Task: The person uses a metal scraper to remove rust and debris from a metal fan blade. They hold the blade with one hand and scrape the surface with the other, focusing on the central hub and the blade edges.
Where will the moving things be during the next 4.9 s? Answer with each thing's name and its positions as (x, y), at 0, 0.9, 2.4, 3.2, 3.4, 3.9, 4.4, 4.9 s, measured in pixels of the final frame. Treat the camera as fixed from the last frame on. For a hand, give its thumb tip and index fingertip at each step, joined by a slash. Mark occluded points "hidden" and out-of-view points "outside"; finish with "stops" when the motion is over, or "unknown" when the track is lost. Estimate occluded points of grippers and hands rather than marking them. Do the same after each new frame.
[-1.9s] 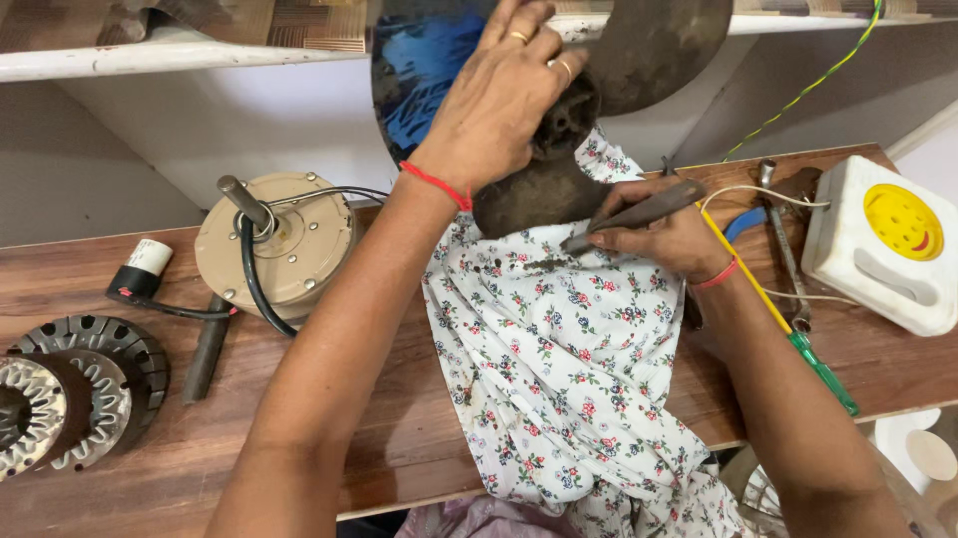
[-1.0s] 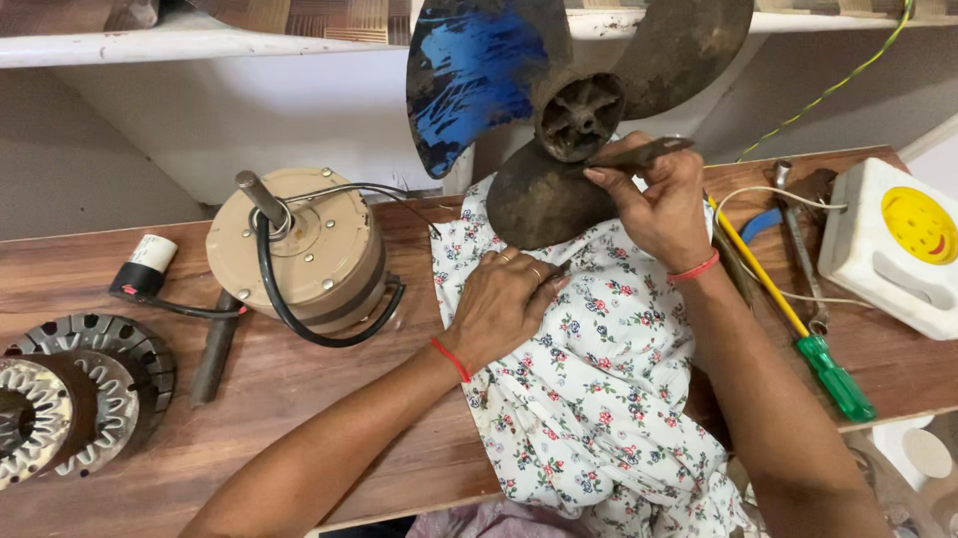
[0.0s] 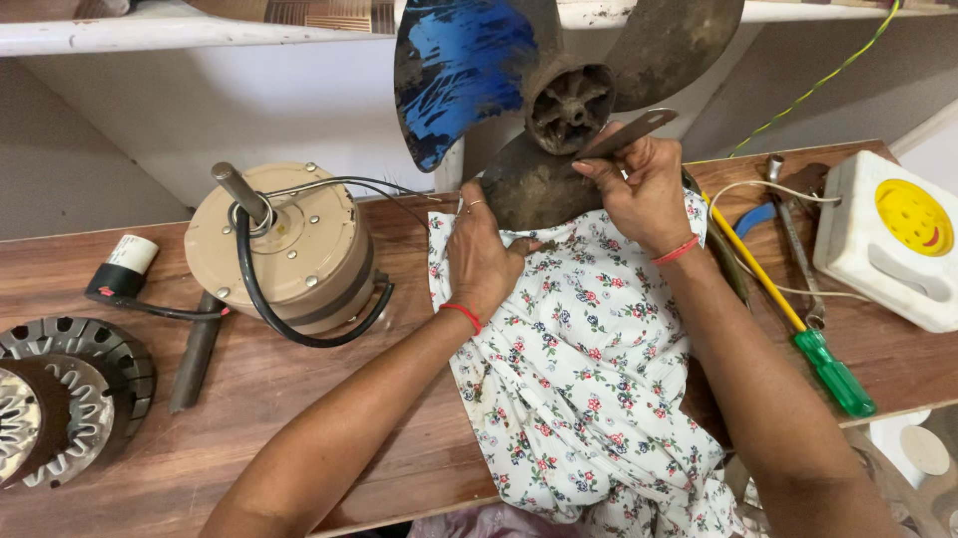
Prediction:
flat metal scraper: (621, 138) (595, 170) (646, 133) (632, 146) (624, 158) (581, 189) (690, 130) (663, 151)
left hand: (534, 238)/(480, 184) (532, 235)/(481, 184) (538, 241)/(488, 174) (535, 238)/(484, 173) (535, 238)/(484, 174) (535, 236)/(484, 173) (535, 231)/(476, 176) (554, 257)/(477, 161)
right hand: (579, 164)/(586, 161) (564, 197)/(584, 201) (602, 156)/(607, 153) (589, 170)/(597, 170) (583, 177)/(594, 179) (569, 206)/(604, 219) (642, 148)/(646, 146) (624, 160)/(614, 153)

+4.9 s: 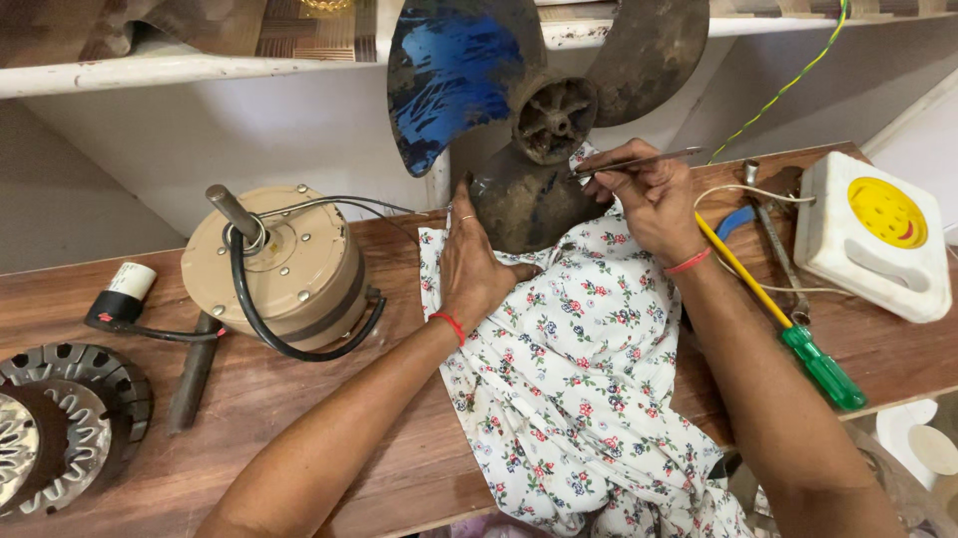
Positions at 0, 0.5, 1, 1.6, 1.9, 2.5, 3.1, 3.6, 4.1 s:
flat metal scraper: (636, 161) (614, 151) (609, 170) (622, 163) (614, 171) (603, 163) (577, 227) (647, 185) (642, 183)
left hand: (538, 268)/(459, 178) (522, 244)/(470, 185) (515, 244)/(464, 183) stops
right hand: (600, 172)/(591, 165) (592, 172)/(584, 170) (592, 196)/(590, 193) (598, 168)/(586, 161) (611, 180)/(580, 159) (588, 175)/(577, 170) (585, 241)/(580, 243) (597, 180)/(602, 179) (592, 177)/(604, 185)

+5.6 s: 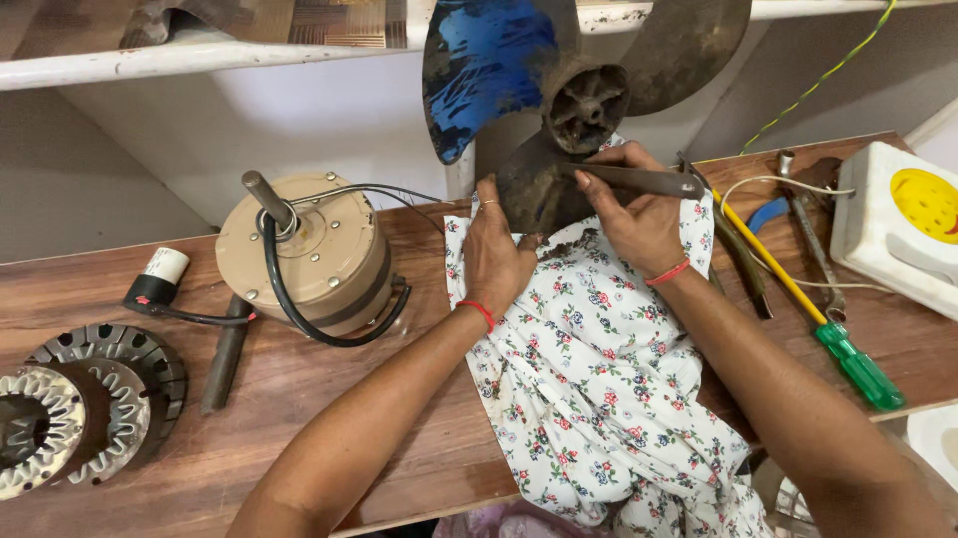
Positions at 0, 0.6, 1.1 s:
flat metal scraper: (630, 178) (598, 206) (610, 201)
right hand: (581, 178)/(590, 175) (560, 204)/(567, 207) (561, 195)/(568, 194)

